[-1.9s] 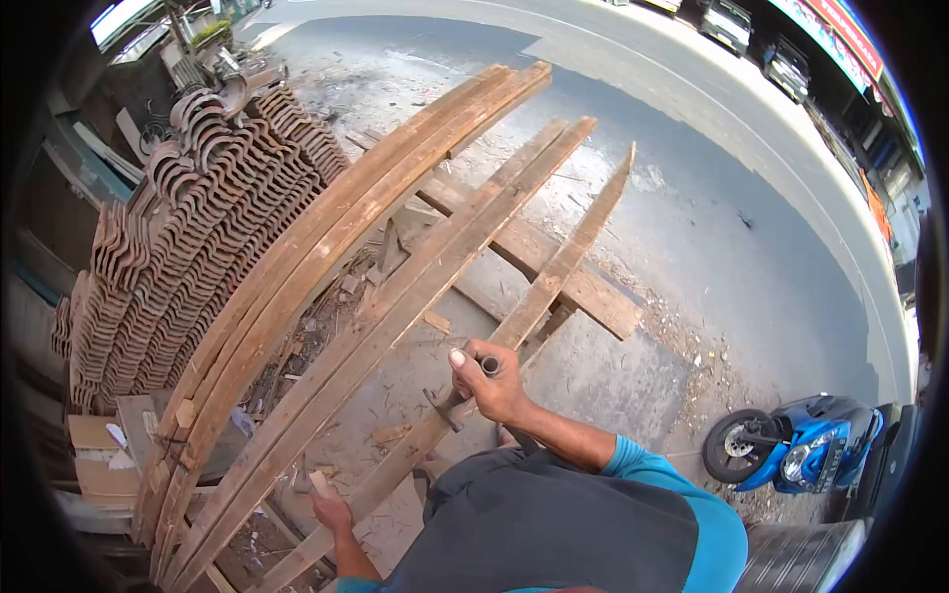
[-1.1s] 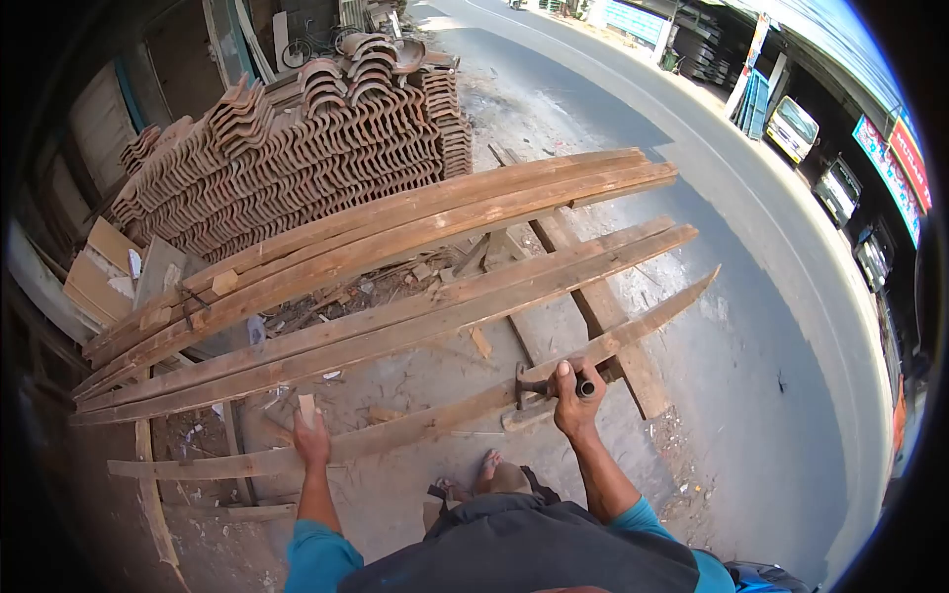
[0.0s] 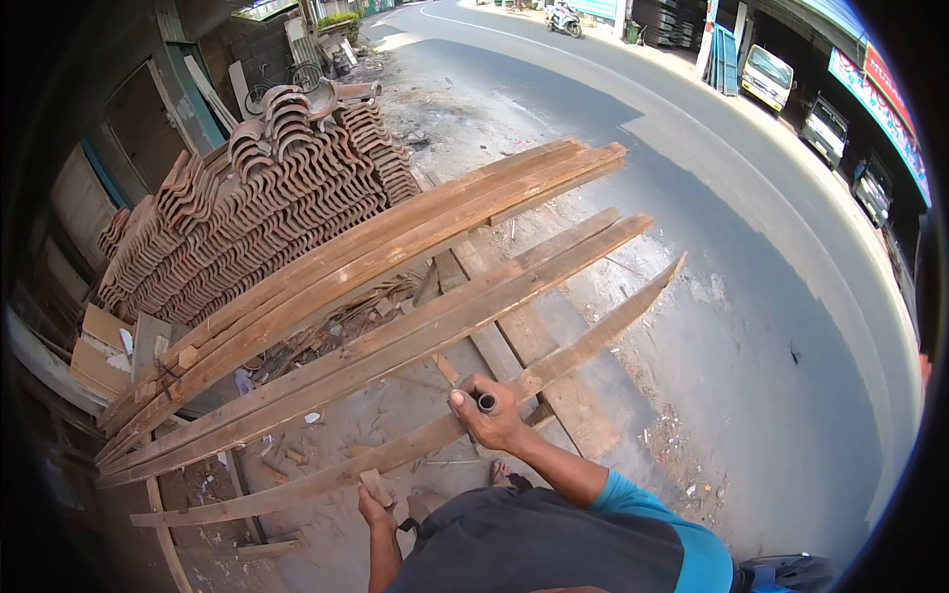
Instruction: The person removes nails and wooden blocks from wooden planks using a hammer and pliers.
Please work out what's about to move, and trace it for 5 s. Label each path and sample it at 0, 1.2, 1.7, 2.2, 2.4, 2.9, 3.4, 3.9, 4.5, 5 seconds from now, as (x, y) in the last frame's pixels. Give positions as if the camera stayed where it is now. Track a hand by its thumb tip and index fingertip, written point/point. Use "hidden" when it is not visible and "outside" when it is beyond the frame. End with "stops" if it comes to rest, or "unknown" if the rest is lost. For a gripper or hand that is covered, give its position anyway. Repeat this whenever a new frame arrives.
claw hammer with dark pipe handle: (480, 403) (495, 395) (440, 412) (280, 470) (267, 475) (256, 487) (288, 468) (323, 436) (348, 408) (287, 454)
small flat wooden block: (375, 486) (368, 479) (368, 474) (372, 470) (369, 469) (376, 473) (368, 477) (365, 476) (310, 438) (355, 479)
left hand: (355, 483)/(374, 481) (355, 471)/(358, 467) (381, 475)/(372, 480) (384, 474)/(377, 483) (375, 473)/(374, 480) (381, 473)/(381, 479) (375, 473)/(361, 478) (373, 479)/(384, 476) (322, 439)/(325, 431) (370, 485)/(355, 493)
right hand: (450, 394)/(465, 403) (484, 396)/(489, 401) (456, 367)/(464, 383) (252, 433)/(274, 442) (234, 458)/(255, 459) (223, 477)/(243, 472) (257, 444)/(283, 444) (327, 393)/(337, 403) (330, 406)/(350, 411) (263, 421)/(286, 423)

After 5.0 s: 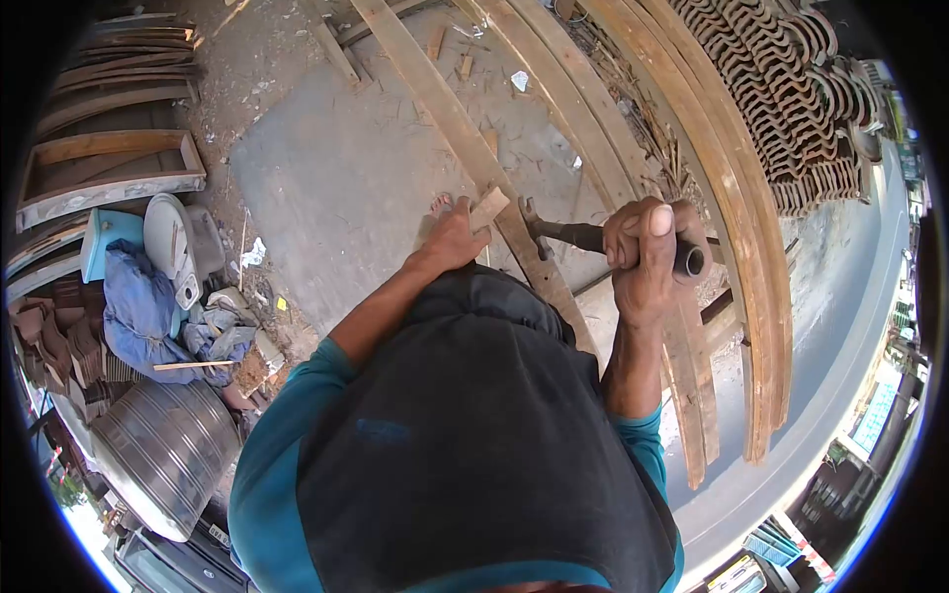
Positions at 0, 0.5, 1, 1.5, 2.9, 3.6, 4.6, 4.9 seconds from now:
claw hammer with dark pipe handle: (587, 237) (463, 124) (493, 174) (575, 280) (616, 419) (578, 419) (577, 454) (591, 440)
small flat wooden block: (488, 208) (485, 209) (485, 211) (485, 207) (555, 246) (566, 154) (600, 115) (600, 115)
long wooden plank with pointed end: (483, 169) (483, 169) (483, 169) (483, 169) (543, 269) (536, 245) (538, 232) (572, 232)
left hand: (485, 235)/(465, 204) (485, 224)/(470, 194) (488, 225)/(472, 202) (477, 230)/(464, 203) (534, 253)/(557, 231) (553, 185)/(555, 159) (501, 232)/(548, 218) (531, 221)/(542, 207)
right hand: (660, 211)/(645, 240) (397, 25)/(430, 48) (512, 139)/(531, 168) (650, 333)/(629, 321) (653, 486)/(627, 475) (625, 463)/(597, 455) (624, 501)/(600, 493) (633, 493)/(611, 481)

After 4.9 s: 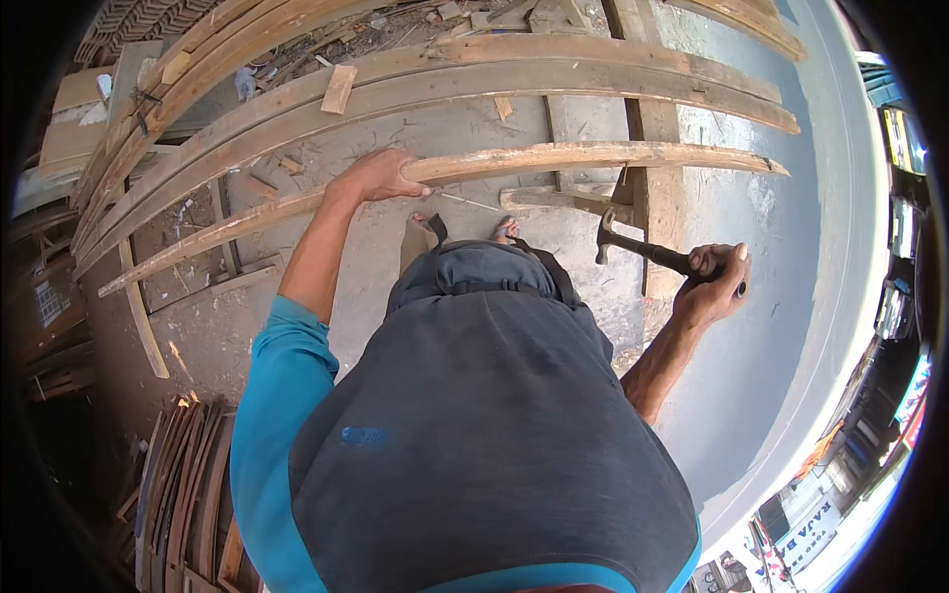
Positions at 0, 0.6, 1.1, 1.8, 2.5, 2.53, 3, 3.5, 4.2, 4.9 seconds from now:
claw hammer with dark pipe handle: (661, 255) (667, 285) (655, 295) (688, 267) (697, 331) (711, 335) (735, 257) (716, 244) (679, 189) (542, 194)
small flat wooden block: (338, 89) (338, 89) (341, 89) (483, 205) (537, 193) (534, 192) (534, 189) (549, 188) (556, 192) (556, 194)
long wooden plank with pointed end: (437, 169) (465, 189) (428, 217) stops
left hand: (421, 197)/(415, 175) (386, 184)/(373, 179) (364, 111)/(329, 89) (491, 227)/(468, 200) (542, 216)/(521, 188) (542, 214)/(520, 187) (543, 209)/(516, 183) (559, 208)/(534, 185) (569, 204)/(543, 183) (565, 205)/(542, 188)
right hand: (745, 248)/(717, 262) (728, 268)/(700, 282) (751, 299)/(715, 308) (732, 254)/(720, 237) (815, 259)/(776, 273) (835, 269)/(794, 276) (791, 227)/(761, 220) (749, 198)/(730, 212) (777, 143)/(751, 160) (388, 204)/(425, 178)

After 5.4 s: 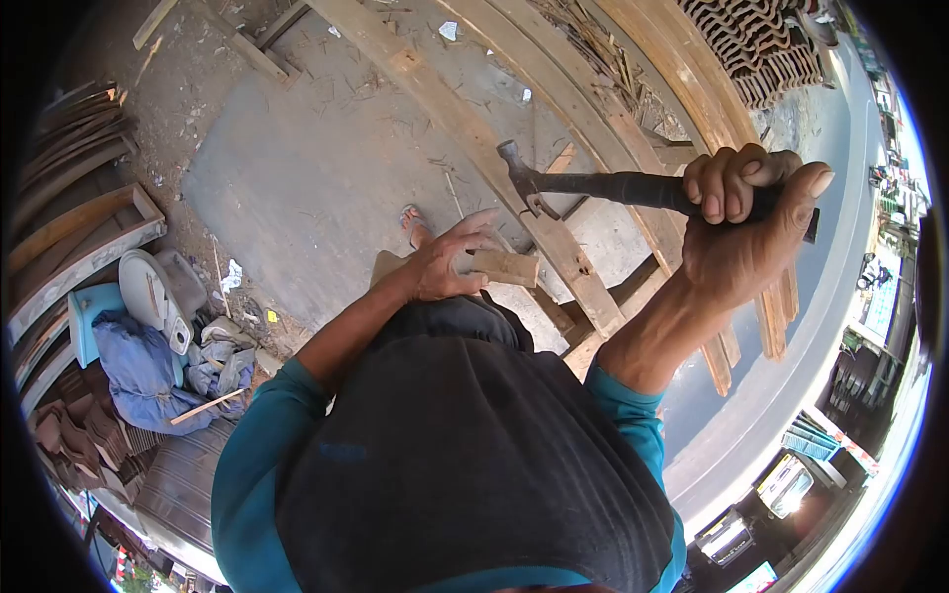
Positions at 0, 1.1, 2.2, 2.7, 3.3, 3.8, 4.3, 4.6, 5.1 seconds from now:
claw hammer with dark pipe handle: (635, 187) (561, 59) (544, 48) stops
small flat wooden block: (504, 267) (343, 129) outside stops
long wooden plank with pointed end: (477, 145) (477, 145) (477, 145) (477, 145) (477, 145) (477, 145) (405, 118) (397, 124) (402, 128)
black pincer pliers: outside outside outside outside outside (439, 168) (415, 163) (411, 175) (413, 167)
left hand: (480, 283)/(496, 249) (334, 146)/(332, 122) outside outside outside (387, 55)/(441, 34) (358, 73)/(384, 49) stops
right hand: (833, 184)/(754, 178) (644, 110)/(618, 99) (587, 165)/(565, 171) (447, 131)/(428, 146) outside (437, 152)/(440, 152) (384, 184)/(409, 169) (388, 196)/(411, 180) (394, 155)/(378, 156)

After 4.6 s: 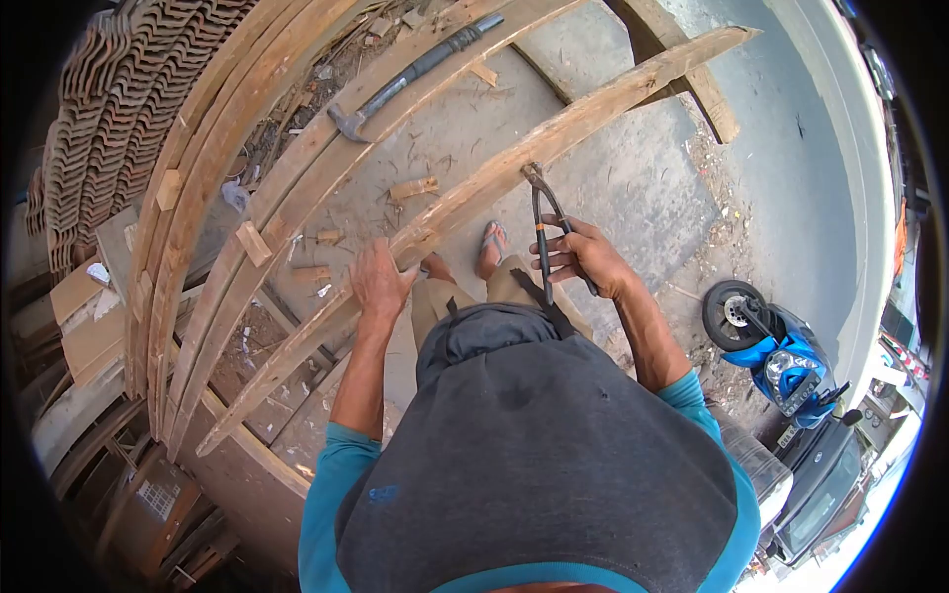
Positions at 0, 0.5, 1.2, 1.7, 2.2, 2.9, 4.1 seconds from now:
long wooden plank with pointed end: (433, 225) (433, 219) (429, 235) (430, 237) (429, 241) (421, 231) (413, 214)
black pincer pliers: (546, 219) (535, 217) (536, 217) (548, 216) (540, 212) (495, 205) (515, 257)
left hand: (414, 270)/(389, 249) (418, 268)/(391, 246) (419, 271)/(390, 247) (417, 273)/(392, 249) (418, 272)/(395, 256) (415, 265)/(392, 236) (395, 274)/(367, 226)
right hand: (566, 244)/(544, 220) (521, 234)/(518, 250) (552, 241)/(541, 229) (553, 235)/(541, 250) (546, 230)/(545, 253) (489, 215)/(481, 230) (515, 274)/(510, 268)

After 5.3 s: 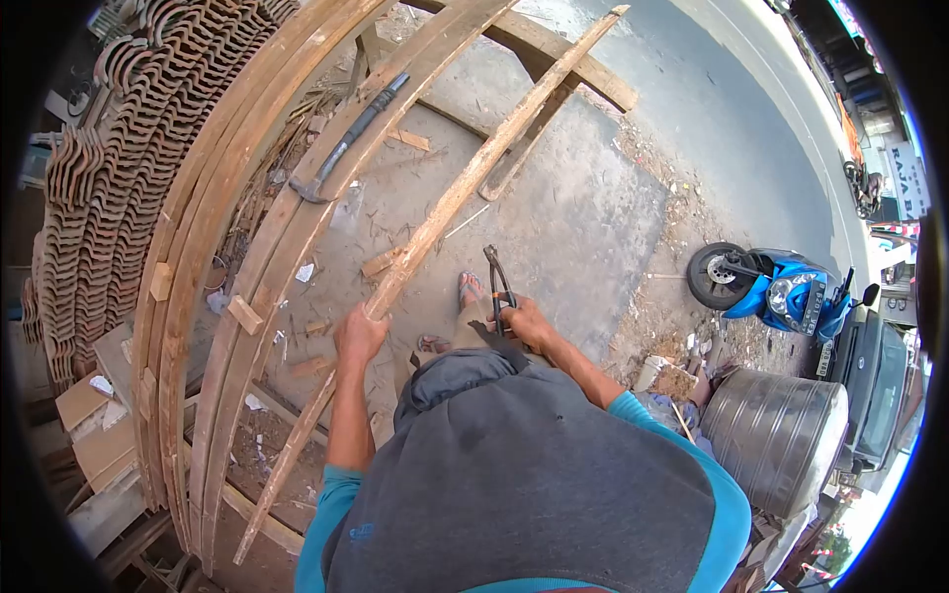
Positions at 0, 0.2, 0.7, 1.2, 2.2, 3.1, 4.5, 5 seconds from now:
long wooden plank with pointed end: (406, 264) (404, 265) (455, 194) (466, 186) (469, 190) (461, 187) (384, 284) (366, 315)
black pincer pliers: (498, 288) (505, 290) (550, 209) (588, 115) (595, 101) (548, 117) (468, 187) (414, 264)
left hand: (389, 322)/(371, 313) (391, 320)/(371, 305) (467, 192)/(429, 170) (462, 207)/(443, 167) (470, 225)/(446, 179) (464, 210)/(442, 178) (325, 408)/(297, 387) (327, 407)/(308, 393)
right hand: (503, 314)/(495, 300) (507, 318)/(498, 305) (551, 220)/(541, 217) (597, 123)/(583, 117) (614, 109)/(596, 109) (542, 130)/(540, 142) (466, 196)/(469, 213) (422, 279)/(434, 292)

